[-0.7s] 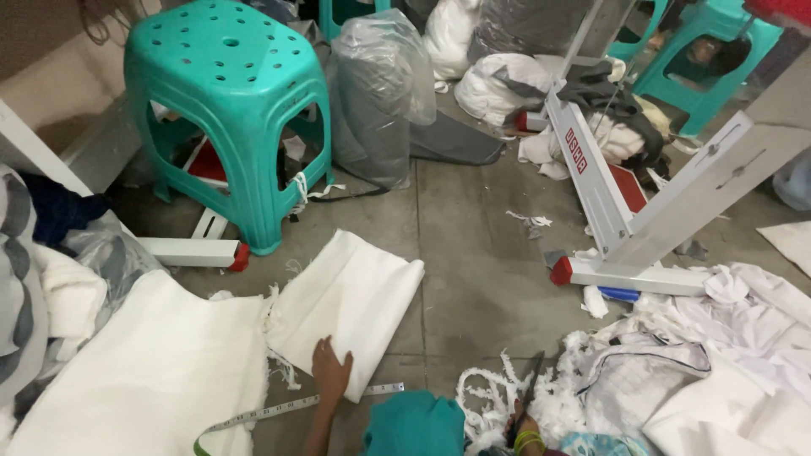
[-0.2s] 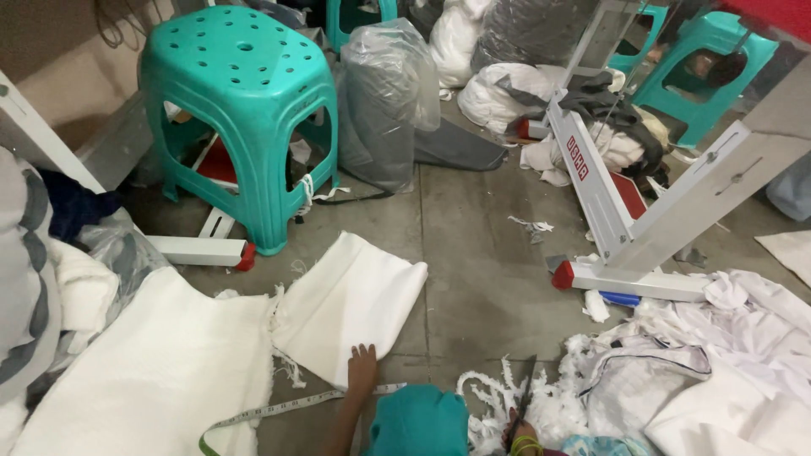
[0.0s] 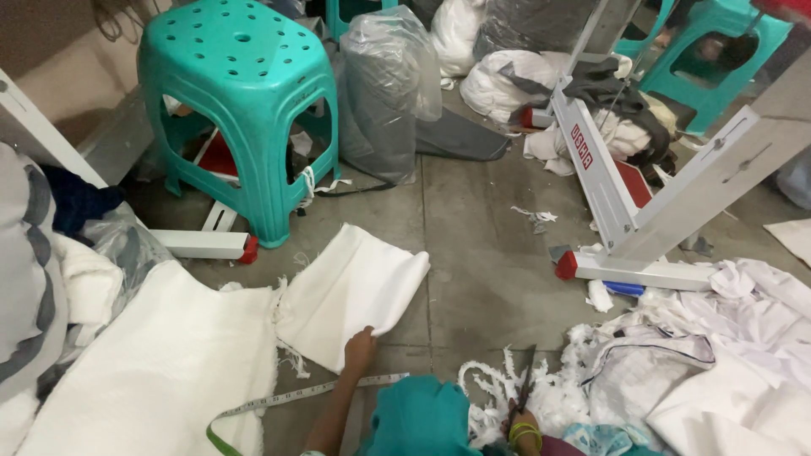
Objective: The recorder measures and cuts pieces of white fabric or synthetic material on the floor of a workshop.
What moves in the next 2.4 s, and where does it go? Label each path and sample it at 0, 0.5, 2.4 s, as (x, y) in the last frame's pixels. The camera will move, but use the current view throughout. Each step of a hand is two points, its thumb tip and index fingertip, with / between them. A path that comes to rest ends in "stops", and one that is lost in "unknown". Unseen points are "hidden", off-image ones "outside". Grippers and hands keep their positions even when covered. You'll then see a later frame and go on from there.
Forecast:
folded white fabric piece: (352, 296) (387, 291) hidden
large dark scissors: (523, 393) (511, 377) (529, 336)
left hand: (373, 336)/(372, 327) (393, 276)/(393, 262) (526, 373)/(540, 363)
right hand: (513, 394)/(506, 408) (491, 398)/(506, 408) unknown

